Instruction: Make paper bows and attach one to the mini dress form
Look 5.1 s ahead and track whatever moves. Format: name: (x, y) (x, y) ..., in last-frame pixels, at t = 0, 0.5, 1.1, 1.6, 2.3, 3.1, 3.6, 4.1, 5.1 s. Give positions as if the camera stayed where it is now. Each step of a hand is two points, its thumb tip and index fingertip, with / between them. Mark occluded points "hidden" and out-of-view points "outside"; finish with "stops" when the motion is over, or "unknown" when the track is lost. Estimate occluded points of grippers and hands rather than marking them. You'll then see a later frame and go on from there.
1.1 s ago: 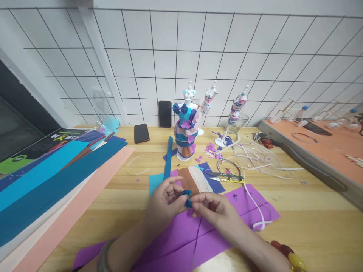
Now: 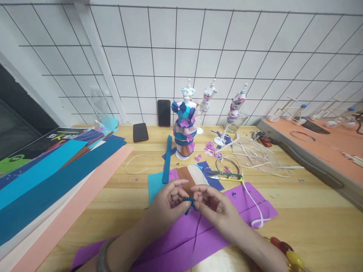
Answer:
blue pleated paper bow: (190, 203) (191, 197) (192, 203) (194, 204) (195, 202) (197, 200) (194, 203) (195, 201) (189, 197)
left hand: (191, 203)/(189, 183) (189, 198)/(185, 180) (194, 206)/(189, 184) (190, 199)/(186, 181) (190, 203)/(189, 184) (191, 202)/(190, 204) (191, 205)/(189, 204) (192, 203)/(189, 203) (190, 201)/(186, 184)
right hand: (195, 201)/(191, 191) (197, 197)/(194, 187) (194, 199)/(191, 189) (195, 198)/(193, 187) (198, 194)/(196, 183) (200, 192)/(201, 180) (197, 195)/(198, 183) (198, 192)/(199, 181) (196, 195)/(198, 182)

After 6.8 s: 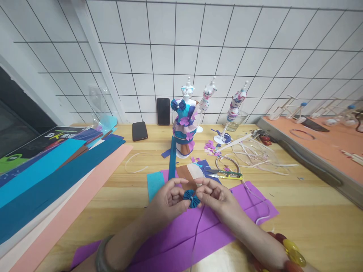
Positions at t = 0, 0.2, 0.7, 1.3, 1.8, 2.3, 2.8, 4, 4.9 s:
left hand: (192, 202)/(189, 185) (188, 196)/(187, 184) (189, 202)/(192, 199) (195, 204)/(193, 202) (192, 198)/(191, 198) (191, 196)/(191, 196) (191, 197)/(190, 199) (188, 196)/(187, 199) (188, 195)/(185, 194)
right hand: (198, 193)/(195, 183) (198, 193)/(196, 182) (196, 195)/(192, 187) (193, 195)/(190, 196) (193, 196)/(188, 196) (191, 199)/(187, 193) (191, 196)/(189, 197) (197, 187)/(192, 186) (193, 194)/(192, 192)

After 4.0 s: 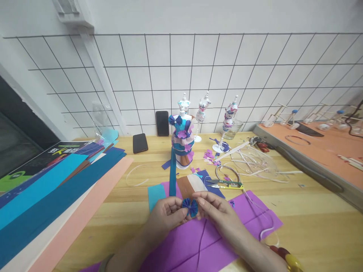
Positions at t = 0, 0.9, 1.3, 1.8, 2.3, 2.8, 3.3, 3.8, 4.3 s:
left hand: (189, 209)/(189, 213) (189, 208)/(187, 207) (191, 210)/(188, 204) (191, 207)/(191, 213) (192, 208)/(191, 211) (193, 211)/(189, 211) (192, 212)/(190, 209) (192, 209)/(191, 211) (195, 213)/(193, 216)
right hand: (197, 200)/(193, 198) (194, 207)/(193, 205) (194, 205)/(194, 204) (196, 203)/(192, 201) (194, 206)/(191, 204) (197, 200)/(192, 199) (193, 207)/(190, 206) (195, 205)/(191, 204) (193, 206)/(190, 199)

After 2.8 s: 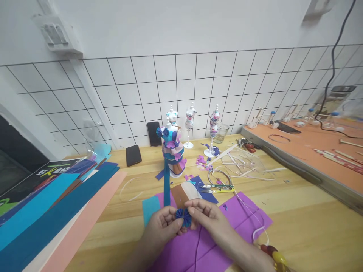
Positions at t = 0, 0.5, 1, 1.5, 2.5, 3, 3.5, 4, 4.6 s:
left hand: (185, 220)/(182, 221) (185, 221)/(183, 218) (184, 218)/(184, 220) (187, 221)/(186, 225) (189, 228)/(186, 213) (191, 228)/(187, 207) (183, 215)/(179, 214) (189, 221)/(184, 222) (189, 222)/(185, 222)
right hand: (188, 208)/(184, 207) (184, 216)/(183, 215) (186, 213)/(184, 213) (185, 214)/(183, 208) (183, 217)/(183, 207) (183, 216)/(183, 202) (187, 209)/(187, 196) (187, 211)/(186, 198) (186, 213)/(186, 200)

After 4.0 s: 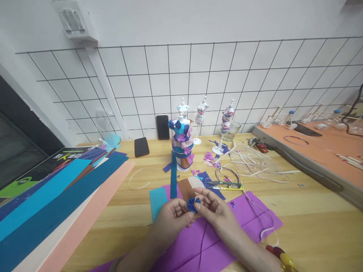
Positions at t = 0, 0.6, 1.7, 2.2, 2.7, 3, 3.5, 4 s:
left hand: (197, 213)/(191, 213) (197, 214)/(192, 214) (194, 210)/(190, 212) (191, 205)/(190, 207) (195, 211)/(191, 212) stops
right hand: (196, 203)/(194, 191) (195, 205)/(194, 193) (196, 203)/(194, 193) (200, 197)/(194, 190) (195, 204)/(191, 196) (195, 204)/(190, 197) (191, 215)/(190, 200) (193, 210)/(191, 195)

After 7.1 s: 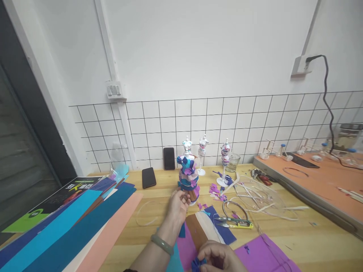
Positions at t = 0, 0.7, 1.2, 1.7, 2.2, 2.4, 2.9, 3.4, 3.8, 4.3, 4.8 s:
blue pleated paper bow: (198, 264) (196, 205) (188, 192) stops
right hand: (200, 270)/(197, 265) (197, 207)/(196, 200) (190, 194)/(194, 190) (191, 192)/(196, 186) (192, 190)/(197, 184) (192, 190)/(198, 184) (194, 190)/(197, 184) (193, 190)/(198, 181) stops

